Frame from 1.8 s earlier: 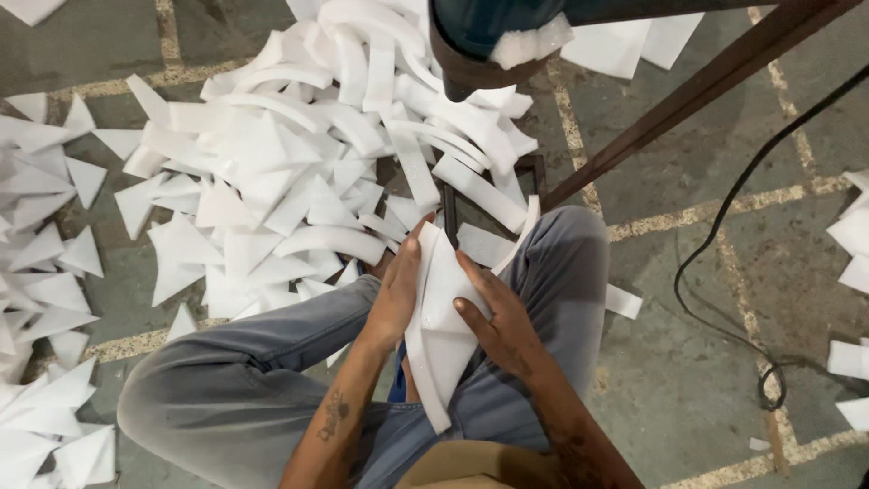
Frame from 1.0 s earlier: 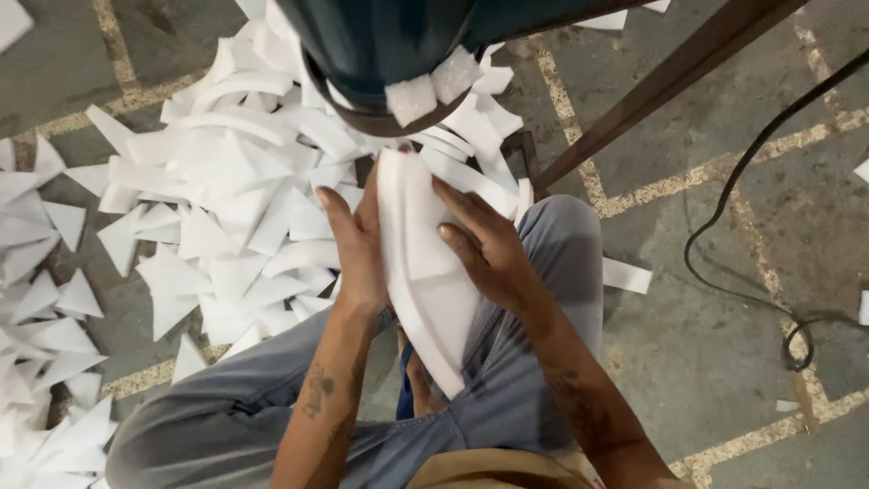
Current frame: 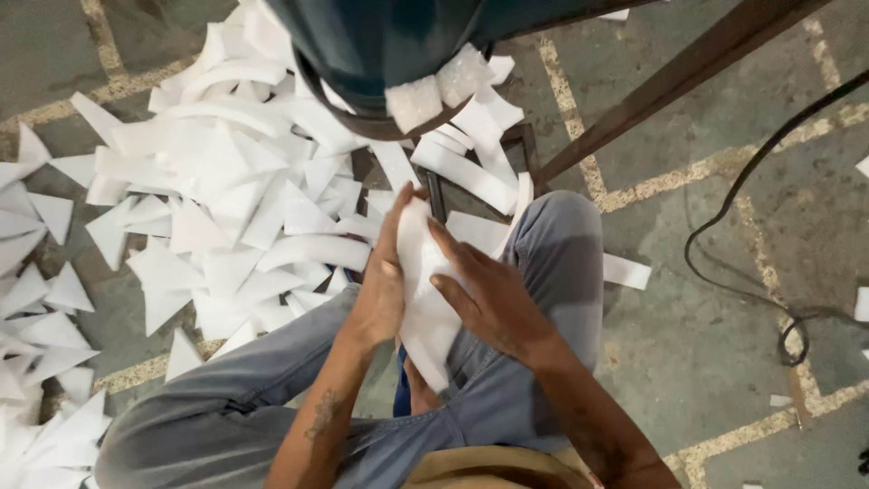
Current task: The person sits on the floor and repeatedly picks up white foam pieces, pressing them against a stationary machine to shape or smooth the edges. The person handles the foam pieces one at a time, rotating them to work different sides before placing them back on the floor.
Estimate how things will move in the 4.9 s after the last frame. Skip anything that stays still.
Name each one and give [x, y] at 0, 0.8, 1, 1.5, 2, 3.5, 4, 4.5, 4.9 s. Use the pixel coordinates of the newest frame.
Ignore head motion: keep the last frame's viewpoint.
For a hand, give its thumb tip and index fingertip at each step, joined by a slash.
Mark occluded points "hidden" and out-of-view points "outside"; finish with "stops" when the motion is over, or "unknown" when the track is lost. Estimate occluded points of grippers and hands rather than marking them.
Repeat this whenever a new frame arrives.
white foam corner piece with curved rim: [426, 296] [482, 206] [461, 221] [482, 296] [470, 305] [413, 211] [396, 182] [448, 271] [428, 259]
left hand: [388, 267]/[405, 189] [455, 277]/[457, 262] [427, 254]/[434, 251] [446, 300]/[454, 279] [459, 307]/[461, 264] [393, 187]/[394, 149] [372, 137]/[374, 95] [446, 277]/[452, 240] [407, 248]/[404, 228]
right hand: [434, 279]/[433, 219] [501, 256]/[497, 234] [463, 294]/[451, 286] [532, 247]/[552, 196] [504, 266]/[491, 234] [453, 139]/[413, 124] [441, 101]/[417, 94] [483, 244]/[476, 197] [456, 269]/[455, 232]

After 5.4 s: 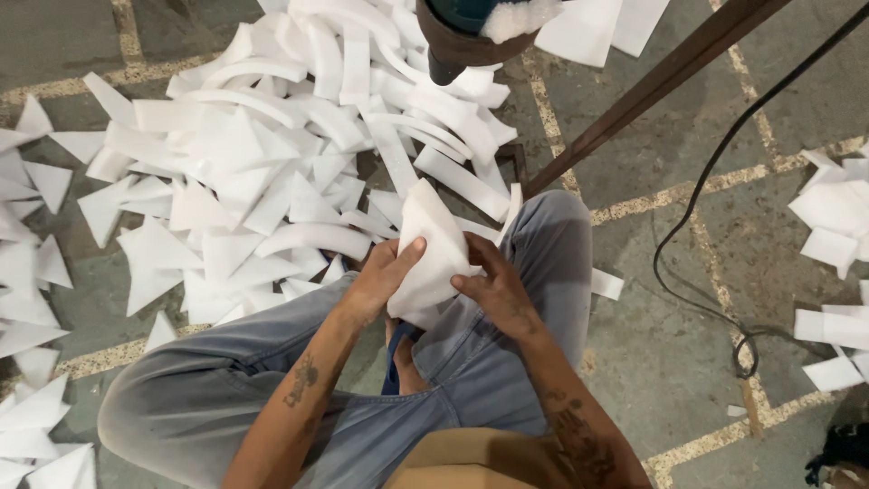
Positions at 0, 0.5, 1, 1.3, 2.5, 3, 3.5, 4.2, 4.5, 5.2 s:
white foam corner piece with curved rim: [430, 253] [436, 250] [472, 274] [474, 272] [452, 249] [409, 150] [430, 186] [416, 240] [426, 262] hidden
left hand: [419, 243]/[435, 257] [413, 253]/[423, 246] [450, 284]/[462, 232] [458, 287]/[469, 231] [436, 249]/[443, 207] [390, 140]/[391, 94] [410, 203]/[419, 152] [408, 240]/[399, 206] [415, 253]/[416, 243] [365, 240]/[371, 235]
right hand: [450, 281]/[457, 236] [471, 285]/[487, 237] [517, 259]/[515, 210] [522, 248]/[515, 195] [486, 196]/[459, 181] [447, 86]/[418, 69] [472, 158]/[449, 122] [421, 248]/[445, 206] [450, 270]/[457, 234] [403, 225]/[391, 227]

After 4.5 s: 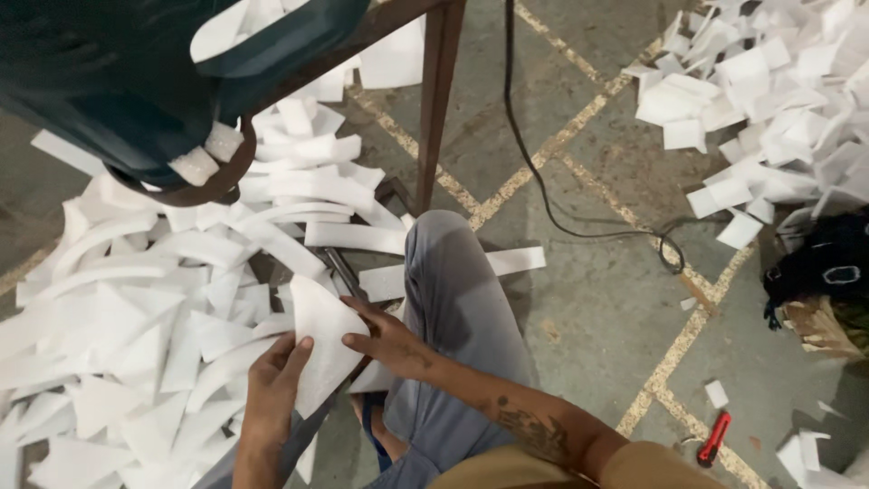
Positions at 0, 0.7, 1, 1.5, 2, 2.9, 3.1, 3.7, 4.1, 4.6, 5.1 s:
curved white foam strip: hidden hidden hidden hidden hidden [290, 397] [281, 410] [387, 405] [394, 395] [393, 376] [377, 348]
white foam triangle: hidden hidden hidden hidden hidden [397, 403] [412, 361] [401, 350] [398, 343] [393, 326] [381, 297]
left hand: [306, 342]/[309, 329] [269, 350]/[275, 341] [239, 358]/[241, 347] [246, 349]/[249, 336] [251, 341]/[256, 330] [215, 358]/[238, 349] [193, 379]/[223, 360] [340, 338]/[356, 315] [341, 319]/[344, 295] [332, 310]/[343, 281] [264, 289]/[317, 252]
right hand: [343, 339]/[342, 301] [302, 315]/[294, 322] [310, 314]/[310, 296] [319, 298]/[301, 277] [324, 320]/[310, 276] [400, 401]/[365, 369] [423, 367]/[401, 339] [409, 355]/[399, 299] [400, 336]/[380, 295] [395, 320]/[376, 280] [367, 280]/[375, 276]

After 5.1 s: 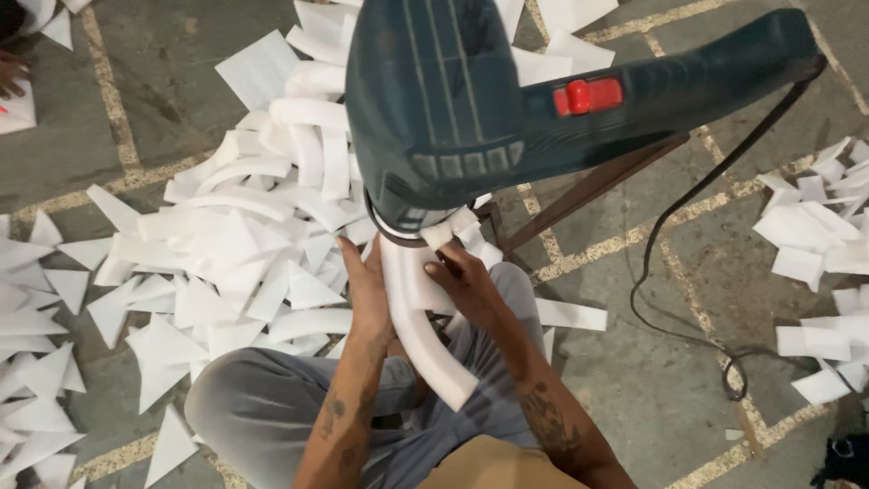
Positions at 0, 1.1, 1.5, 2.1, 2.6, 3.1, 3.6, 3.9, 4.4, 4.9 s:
curved white foam strip: [414, 330] [403, 351] [335, 310] [349, 339] [376, 355] [385, 361] [399, 368] [397, 341] [388, 327] [397, 377]
white foam triangle: [434, 285] [424, 312] [371, 287] [392, 327] [411, 360] [419, 390] [434, 393] [436, 367] [424, 332] [418, 398]
white foam triangle: hidden hidden hidden hidden [443, 289] [413, 325] [424, 326] [421, 302] [410, 285] [412, 336]
left hand: [343, 239]/[396, 223] [380, 274]/[395, 249] [300, 265]/[332, 259] [318, 280]/[350, 282] [371, 284]/[381, 268] [371, 283]/[383, 261] [368, 283]/[400, 263] [342, 262]/[394, 242] [318, 231]/[369, 207] [388, 328]/[387, 270]
right hand: [428, 266]/[437, 264] [417, 300]/[419, 253] [386, 317]/[372, 312] [393, 301]/[385, 296] [457, 292]/[460, 256] [430, 323]/[423, 283] [429, 324]/[430, 280] [425, 294]/[426, 258] [414, 265]/[418, 264] [417, 335]/[419, 290]

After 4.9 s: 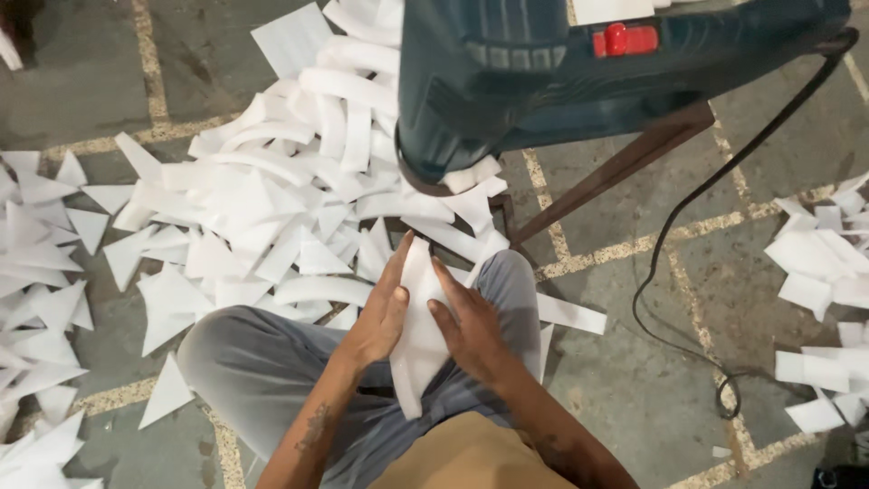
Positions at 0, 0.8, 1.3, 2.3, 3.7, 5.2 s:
curved white foam strip: [406, 340] [417, 247] [466, 306] [452, 314] [450, 298] [463, 305]
white foam triangle: [425, 361] [398, 286] [427, 309] hidden hidden hidden
white foam triangle: [425, 302] [387, 235] [457, 278] hidden hidden hidden
left hand: [405, 287]/[407, 236] [387, 290]/[391, 288] [422, 304]/[416, 275] [431, 313]/[432, 271] [429, 307]/[441, 274] [423, 303]/[428, 258]
right hand: [430, 303]/[436, 260] [432, 334]/[424, 345] [491, 265]/[481, 236] [474, 266]/[457, 240] [473, 274]/[476, 234] [487, 269]/[480, 234]

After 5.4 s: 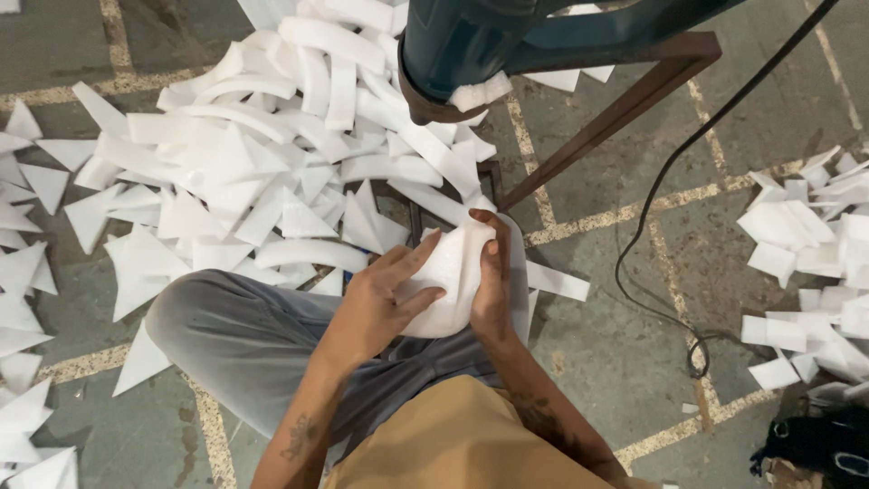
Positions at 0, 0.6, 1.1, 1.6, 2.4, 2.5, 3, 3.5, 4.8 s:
curved white foam strip: [464, 283] [470, 283] [427, 207] [427, 216] [453, 273] [452, 271] [450, 275] [451, 268] [440, 277]
left hand: [436, 298]/[435, 234] [455, 316]/[449, 227] [398, 245]/[347, 180] [395, 247]/[354, 201] [422, 275]/[417, 228] [423, 271]/[412, 223] [424, 274]/[423, 232] [418, 256]/[419, 218] [415, 274]/[414, 239]
right hand: [496, 241]/[477, 212] [502, 234]/[480, 193] [426, 256]/[447, 204] [431, 257]/[447, 209] [469, 234]/[445, 197] [469, 235]/[449, 200] [467, 232]/[446, 200] [455, 209]/[422, 202] [463, 234]/[444, 202]

